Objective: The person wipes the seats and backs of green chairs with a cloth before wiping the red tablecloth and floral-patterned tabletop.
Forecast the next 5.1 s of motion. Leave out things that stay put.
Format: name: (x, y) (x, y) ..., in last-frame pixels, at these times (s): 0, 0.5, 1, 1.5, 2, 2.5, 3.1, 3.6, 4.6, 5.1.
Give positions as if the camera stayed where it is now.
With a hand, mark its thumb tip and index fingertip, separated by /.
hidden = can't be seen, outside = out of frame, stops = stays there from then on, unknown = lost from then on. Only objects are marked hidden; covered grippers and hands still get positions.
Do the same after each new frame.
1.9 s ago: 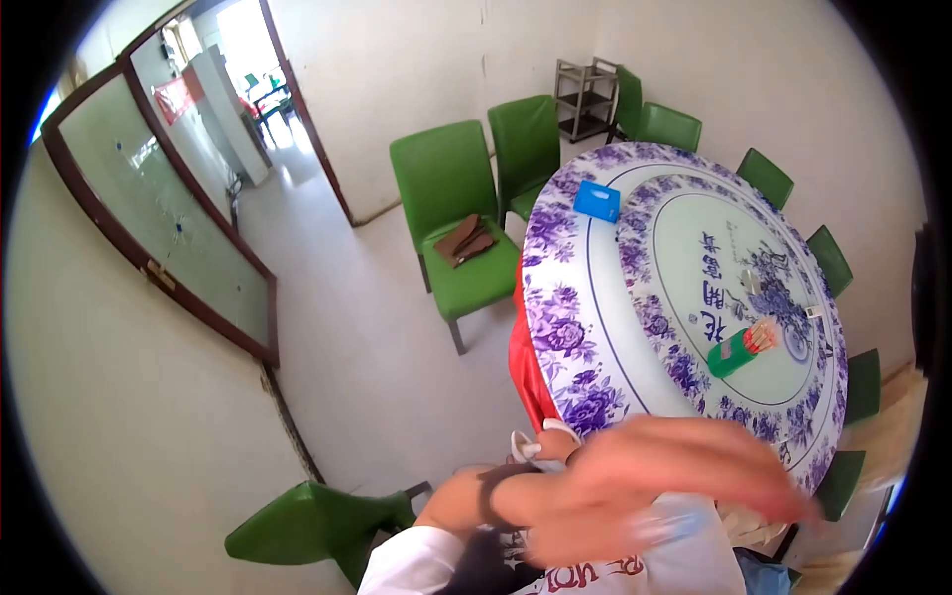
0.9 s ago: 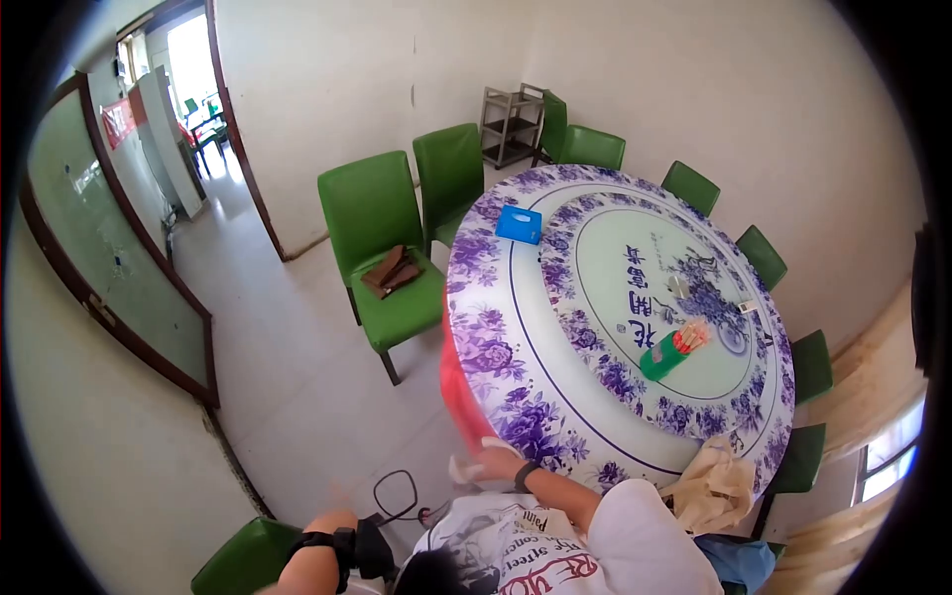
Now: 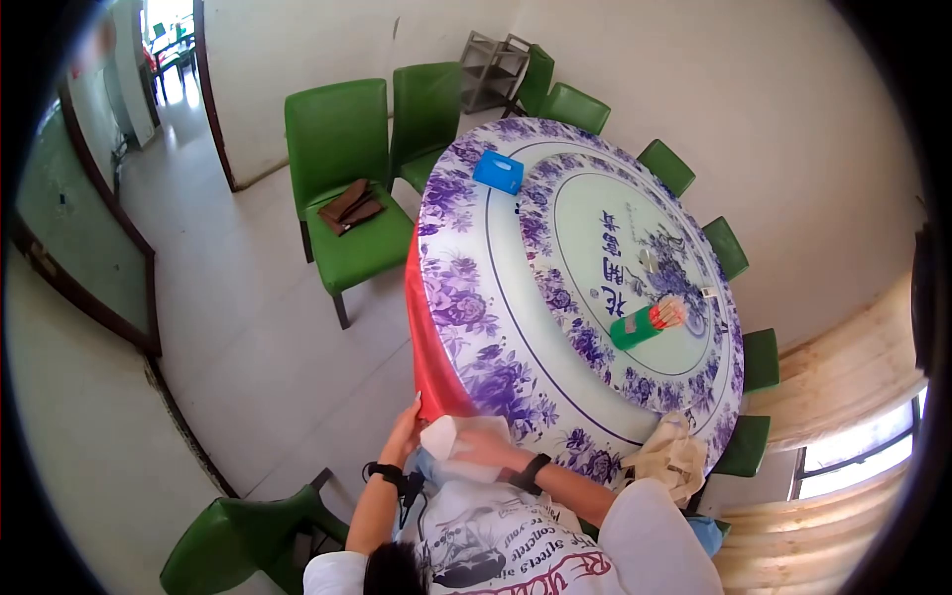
white cleaning cloth: (458, 442) (413, 323) (457, 432) (398, 340) (391, 307) (420, 347) (433, 346) (438, 380) (386, 237) (411, 330)
red tablecloth: (433, 372) (413, 402) (416, 371) (408, 383) (411, 390) (424, 309) (414, 301) (403, 295) (376, 266) (387, 271)
left hand: (417, 397)/(430, 402) (380, 395)/(377, 402) (387, 398)/(386, 402) (387, 406)/(384, 403) (396, 423)/(398, 410) (411, 381)/(418, 383) (412, 329)/(424, 347) (386, 277)/(405, 283) (357, 277)/(354, 286) (357, 277)/(355, 286)
right hand: (454, 456)/(450, 440) (410, 332)/(419, 309) (462, 446)/(446, 431) (399, 345)/(389, 337) (394, 321)/(387, 312) (409, 372)/(411, 349) (417, 363)/(418, 346) (416, 408)/(424, 381) (381, 258)/(381, 240) (404, 351)/(405, 327)

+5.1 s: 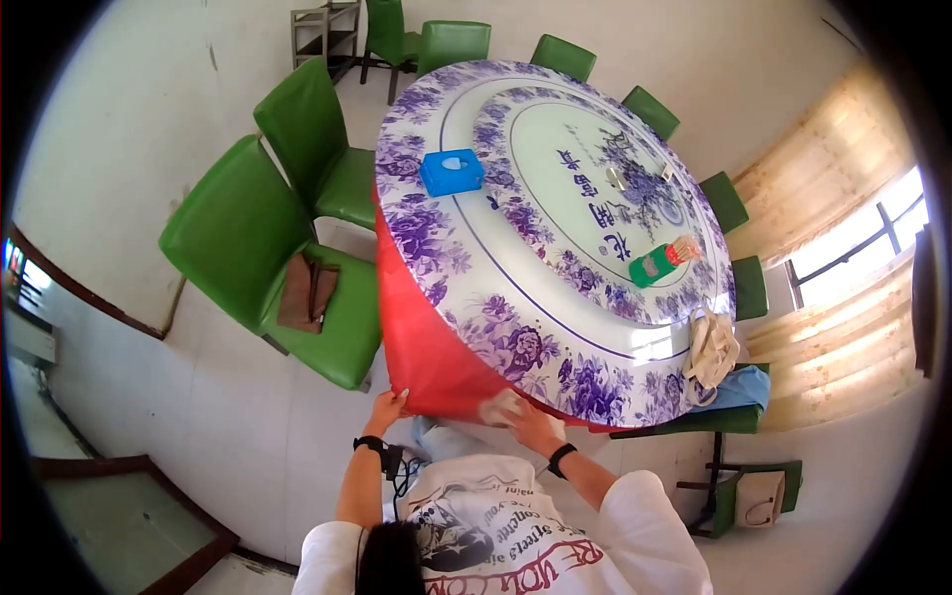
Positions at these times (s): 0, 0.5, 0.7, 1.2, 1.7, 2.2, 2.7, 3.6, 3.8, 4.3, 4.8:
white cleaning cloth: (504, 408) (392, 334) (425, 354) (491, 393) (469, 374) (446, 361) (470, 369) (442, 348) (399, 301) (386, 281) (431, 342)
red tablecloth: (431, 364) (410, 366) (408, 330) (425, 356) (424, 319) (421, 306) (410, 296) (395, 294) (373, 266) (362, 252) (376, 277)
left hand: (407, 390)/(408, 396) (408, 392)/(408, 395) (408, 394)/(411, 394) (411, 395)/(413, 395) (418, 368)/(426, 358) (397, 327)/(400, 331) (400, 280)/(405, 287) (366, 281)/(380, 287) (348, 287)/(356, 287) (349, 277)/(350, 285) (345, 277)/(346, 283)
right hand: (512, 428)/(499, 411) (398, 345)/(380, 330) (447, 383)/(427, 366) (496, 418)/(492, 399) (411, 395)/(410, 390) (458, 373)/(458, 357) (492, 373)/(498, 367) (449, 347)/(461, 329) (405, 307)/(413, 285) (400, 313)/(388, 292) (431, 378)/(424, 357)

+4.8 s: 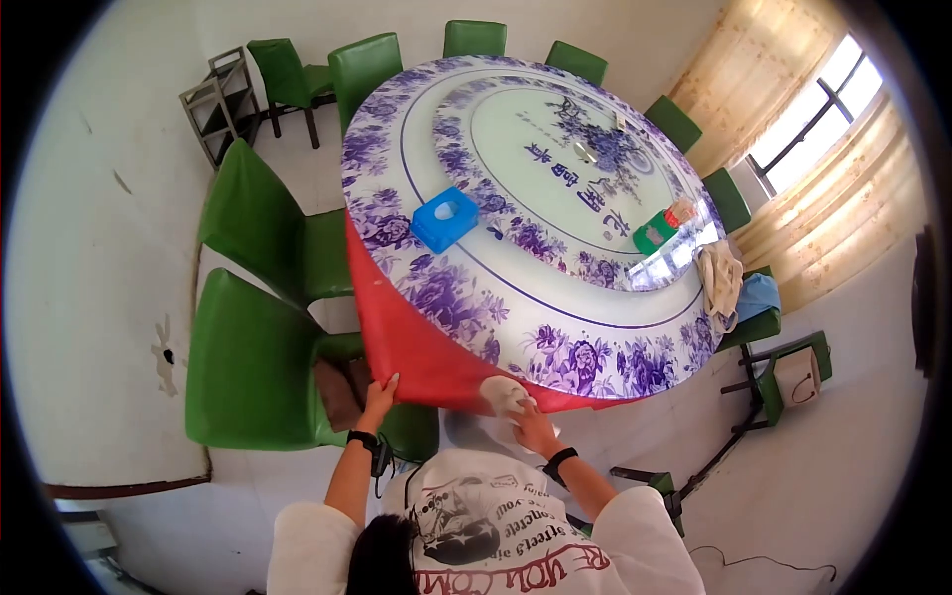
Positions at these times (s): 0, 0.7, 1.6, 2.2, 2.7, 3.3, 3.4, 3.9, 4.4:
white cleaning cloth: (504, 396) (354, 257) (382, 304) (406, 340) (522, 487) (440, 417) (416, 432) (388, 464) (451, 458)
red tablecloth: (421, 357) (405, 360) (418, 362) (397, 350) (463, 360) stops
green chair: (286, 379) (286, 379) (286, 379) (286, 379) (296, 379) (325, 391) (340, 402) (371, 410) (400, 402)
left hand: (397, 376)/(396, 377) (398, 376)/(375, 360) (402, 389)/(393, 397) (396, 397)/(394, 393) (209, 403)/(183, 384) (271, 444)/(230, 443) (306, 459)/(257, 460) (348, 506)/(336, 465) (385, 467)/(381, 434)
right hand: (519, 427)/(505, 413) (370, 286)/(356, 266) (400, 309)/(379, 299) (433, 354)/(415, 346) (522, 483)/(527, 477) (458, 419)/(444, 405) (432, 432)/(418, 417) (377, 514)/(380, 485) (420, 513)/(443, 474)

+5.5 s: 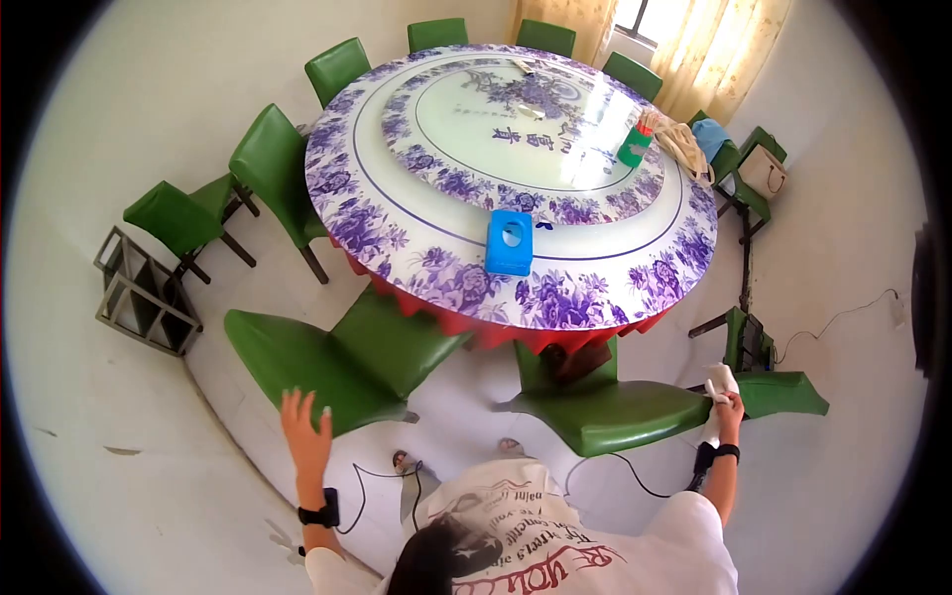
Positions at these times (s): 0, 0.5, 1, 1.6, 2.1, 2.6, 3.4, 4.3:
white cleaning cloth: (720, 390) (615, 395) (610, 384) (456, 296) (540, 354) (374, 306) (515, 348) (523, 374)
red tablecloth: (469, 326) (469, 326) (451, 328) (421, 326) (437, 331) (429, 329) (436, 329) (456, 330)
left hand: (323, 413)/(310, 395) (440, 332)/(451, 343) (424, 329)/(439, 331) (421, 355)/(422, 357) (421, 347)/(424, 356) (420, 355)/(418, 340) (423, 347)/(425, 361) (477, 360)/(488, 365)
right hand: (719, 401)/(721, 394) (610, 417)/(615, 404) (603, 409)/(603, 396) (456, 337)/(450, 305) (553, 383)/(544, 366) (383, 330)/(372, 306) (529, 361)/(537, 341) (529, 374)/(523, 368)

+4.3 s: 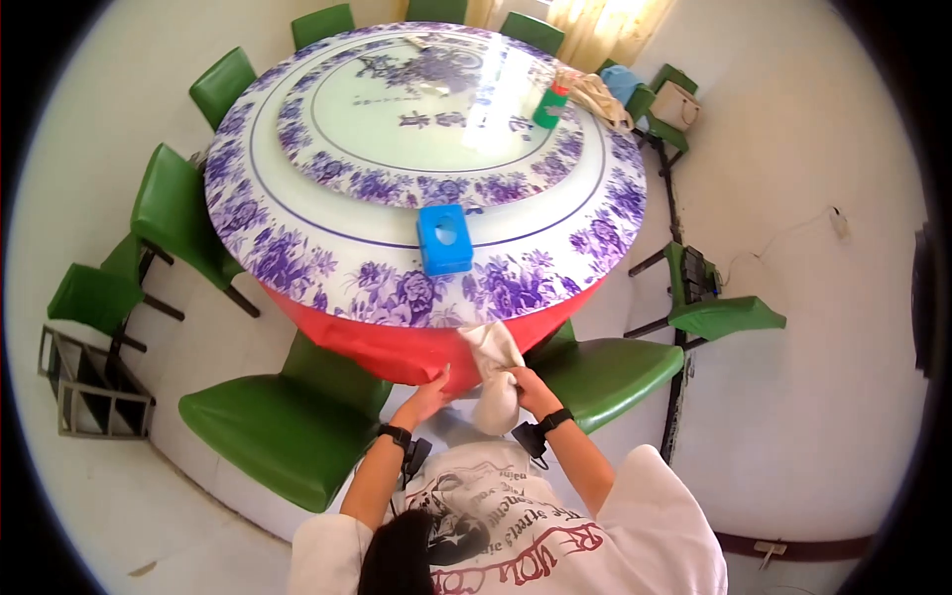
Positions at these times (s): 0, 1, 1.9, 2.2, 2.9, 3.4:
white cleaning cloth: (494, 372) (447, 350) (373, 332) (431, 364) (303, 339) (438, 351)
red tablecloth: (416, 351) (402, 351) (369, 356) (387, 357) (382, 382) (381, 354)
left hand: (444, 371)/(455, 371) (458, 388)/(461, 386) (387, 354)/(405, 341) (357, 369)/(369, 368) (364, 386)/(367, 386) (373, 382)/(379, 384)
right hand: (501, 372)/(492, 366) (459, 372)/(446, 354) (395, 350)/(380, 339) (455, 383)/(442, 374) (330, 360)/(309, 340) (466, 372)/(446, 362)

